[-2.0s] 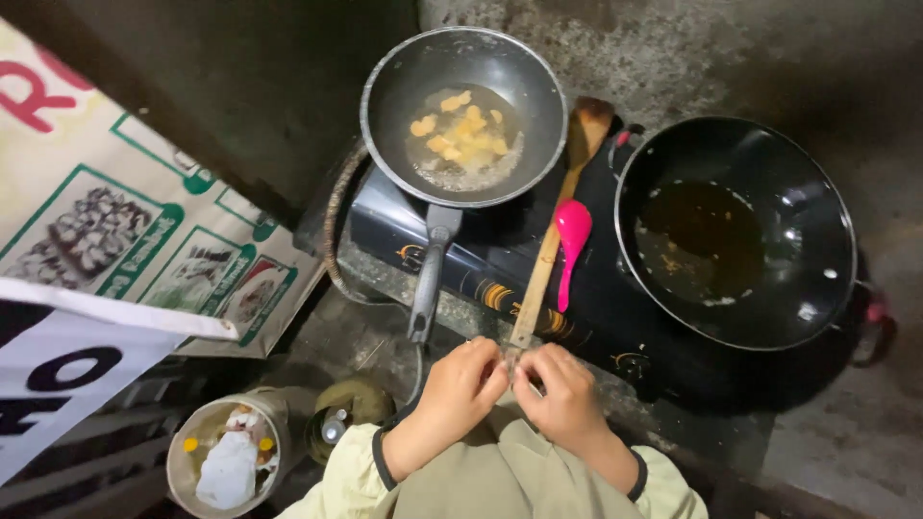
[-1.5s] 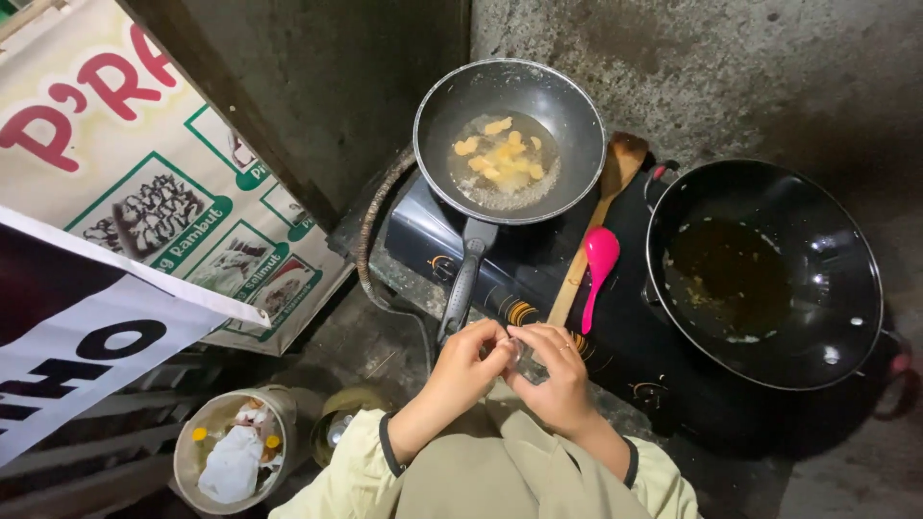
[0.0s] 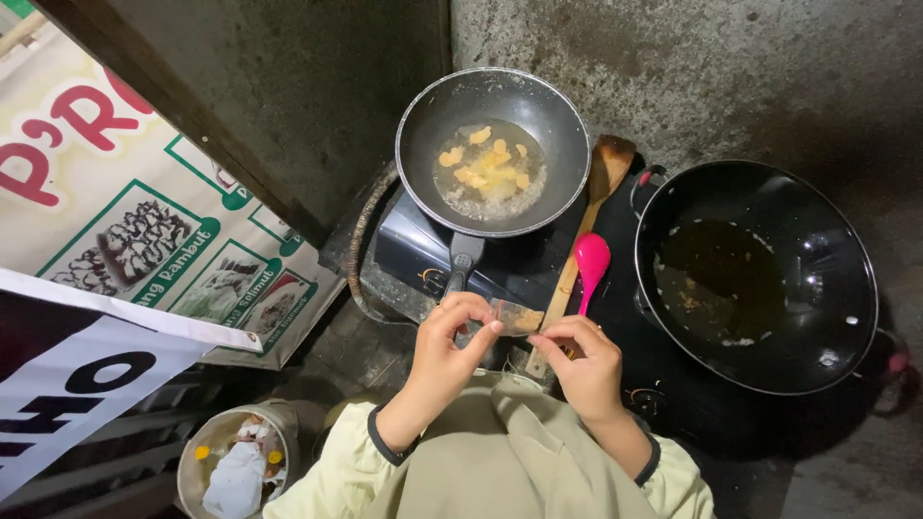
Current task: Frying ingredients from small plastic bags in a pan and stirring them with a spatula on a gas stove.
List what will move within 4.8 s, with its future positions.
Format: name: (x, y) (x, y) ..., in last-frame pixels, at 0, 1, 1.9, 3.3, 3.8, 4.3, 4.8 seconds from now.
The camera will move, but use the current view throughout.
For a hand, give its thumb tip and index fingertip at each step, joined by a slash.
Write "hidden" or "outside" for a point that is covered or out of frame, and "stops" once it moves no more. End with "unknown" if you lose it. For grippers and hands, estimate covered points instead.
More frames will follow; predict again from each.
small clear sachet of tan seasoning: (516, 319) (506, 318) (521, 143) (530, 141) (534, 146) (350, 377) hidden
left hand: (497, 322)/(493, 330) (480, 326)/(472, 302) (327, 396)/(327, 386) (350, 389)/(351, 375) (352, 384)/(357, 373) (371, 379)/(368, 365) (284, 482)/(295, 497)
right hand: (532, 339)/(542, 340) (488, 321)/(502, 291) (528, 150)/(531, 129) (527, 134)/(540, 135) (547, 143)/(532, 136) (377, 403)/(339, 361) (415, 375)/(417, 378)

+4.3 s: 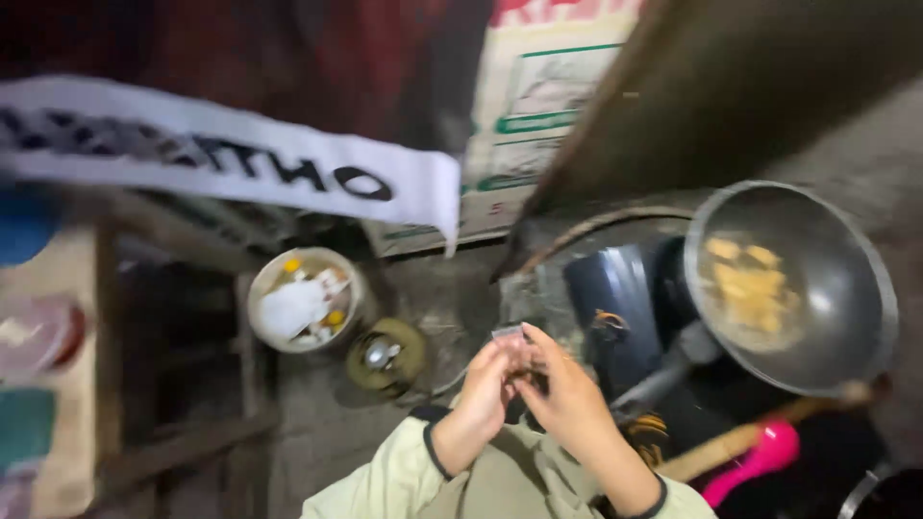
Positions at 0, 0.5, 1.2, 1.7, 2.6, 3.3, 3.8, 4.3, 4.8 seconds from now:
left hand: (513, 356)/(521, 344) (341, 347)/(341, 365) (541, 391)/(602, 327) outside/(745, 508) outside outside outside outside outside
right hand: (522, 387)/(525, 327) (576, 397)/(571, 399) (672, 411)/(697, 381) outside outside outside outside outside outside

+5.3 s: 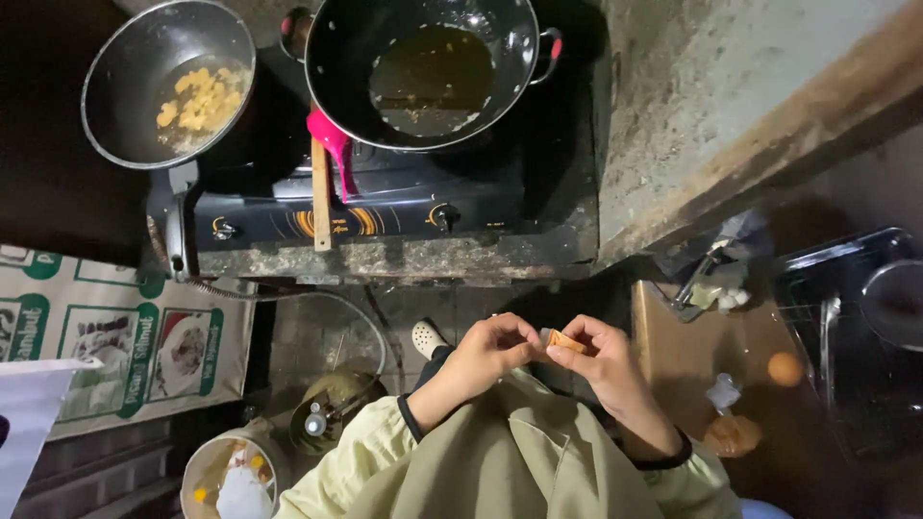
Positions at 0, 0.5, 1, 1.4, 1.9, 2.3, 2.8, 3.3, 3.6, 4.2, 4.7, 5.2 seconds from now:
small sachet of orange powder: (564, 342) (545, 341) (536, 332) (528, 324) (531, 324) (521, 326) (515, 324) (505, 341) (500, 340) (413, 255) (265, 105) (201, 64)
left hand: (537, 350)/(540, 344) (529, 346)/(532, 345) (540, 347)/(531, 350) (537, 350)/(531, 344) (536, 345)/(523, 342) (528, 344)/(525, 347) (514, 332)/(502, 344) (503, 344)/(498, 345) (485, 338)/(481, 338) (368, 267)/(367, 276) (264, 294)/(275, 293) (243, 321)/(253, 323)
right hand: (547, 350)/(559, 349) (549, 337)/(557, 333) (544, 345)/(536, 337) (543, 340)/(534, 340) (543, 341)/(538, 345) (539, 341)/(540, 349) (530, 338)/(526, 323) (495, 349)/(497, 324) (490, 358)/(489, 316) (403, 268)/(402, 249) (252, 102)/(259, 104) (196, 72)/(207, 72)

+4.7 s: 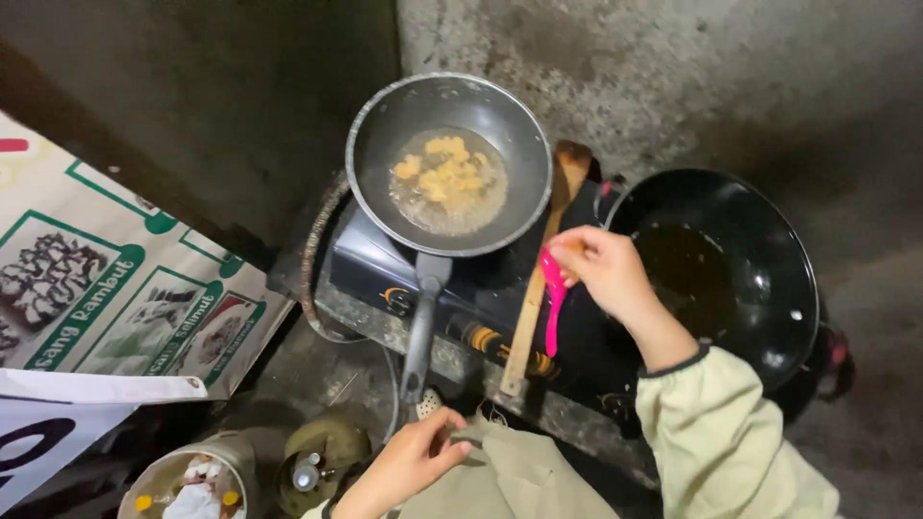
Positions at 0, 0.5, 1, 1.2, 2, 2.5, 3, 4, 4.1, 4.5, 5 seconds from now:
small sachet of orange powder: (562, 258) (490, 161) (497, 154) (486, 159) (480, 152) (482, 154) (488, 143) (470, 146) (476, 144) (497, 146) (485, 146)
left hand: (468, 443)/(466, 436) (397, 430)/(398, 428) (398, 418)/(397, 415) (399, 418)/(400, 413) (390, 423)/(393, 420) (382, 422)/(383, 421) (374, 420)/(381, 419) (370, 410)/(378, 410) (365, 409)/(373, 413) (359, 409)/(365, 420) (354, 407)/(352, 421)
right hand: (553, 250)/(553, 249) (482, 167)/(487, 167) (494, 158)/(508, 163) (486, 166)/(494, 170) (484, 150)/(495, 158) (486, 152)/(497, 158) (488, 132)/(497, 142) (492, 149)/(492, 151) (486, 145)/(489, 148) (502, 144)/(507, 148) (484, 146)/(487, 153)

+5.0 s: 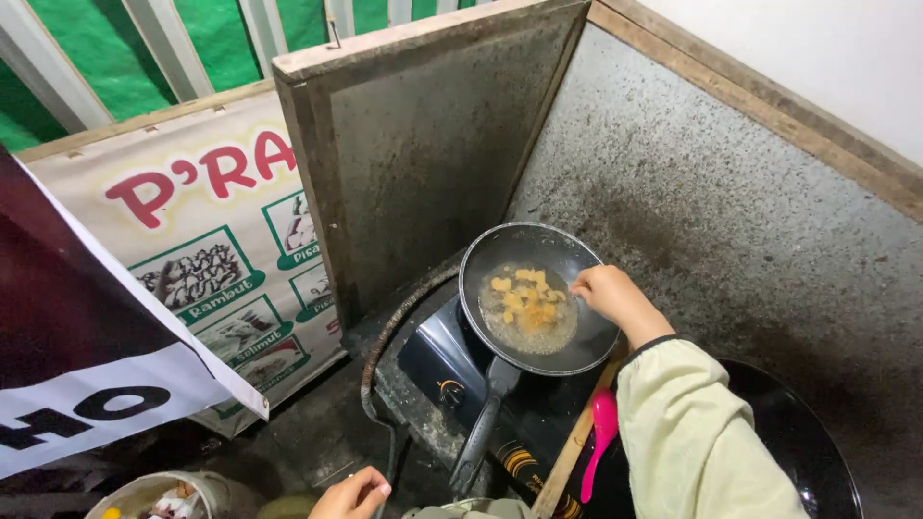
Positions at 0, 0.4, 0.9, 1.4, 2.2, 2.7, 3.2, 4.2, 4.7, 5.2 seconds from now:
small sachet of orange powder: (575, 290) (556, 281) (588, 269) (650, 257) (573, 389) (546, 451) outside outside outside outside
left hand: (392, 482)/(385, 496) (397, 501)/outside (396, 513)/outside (392, 508)/outside (463, 470)/(470, 456) (535, 446)/(540, 444) outside outside outside outside
right hand: (575, 290)/(575, 296) (554, 282)/(565, 289) (586, 273)/(589, 274) (651, 247)/(649, 243) (578, 388)/(572, 377) (557, 448)/(546, 436) outside outside outside outside

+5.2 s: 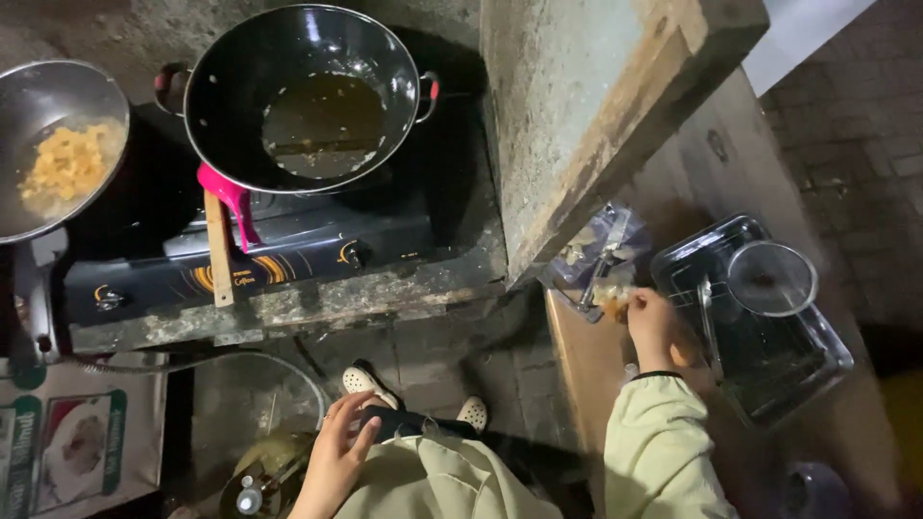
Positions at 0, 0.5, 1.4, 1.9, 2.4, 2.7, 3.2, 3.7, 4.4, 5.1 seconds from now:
small sachet of pale beige powder: (607, 293) (605, 296) (357, 304) (39, 213) outside outside (39, 157) (33, 117) (10, 107) (4, 115)
left hand: (376, 415)/(377, 394) (363, 420)/(362, 394) (353, 314)/(354, 310) (71, 223)/(75, 227) outside/(14, 161) (8, 150)/(24, 152) (37, 158)/(46, 168) (18, 126)/(25, 139) (6, 118)/(14, 128) (12, 123)/(25, 136)
right hand: (637, 299)/(631, 295) (618, 289)/(619, 290) (410, 280)/(412, 284) (121, 201)/(122, 205) (53, 129)/(69, 142) (52, 126)/(62, 136) (71, 135)/(77, 147) (77, 117)/(100, 128) (26, 85)/(44, 97) outside/(19, 102)

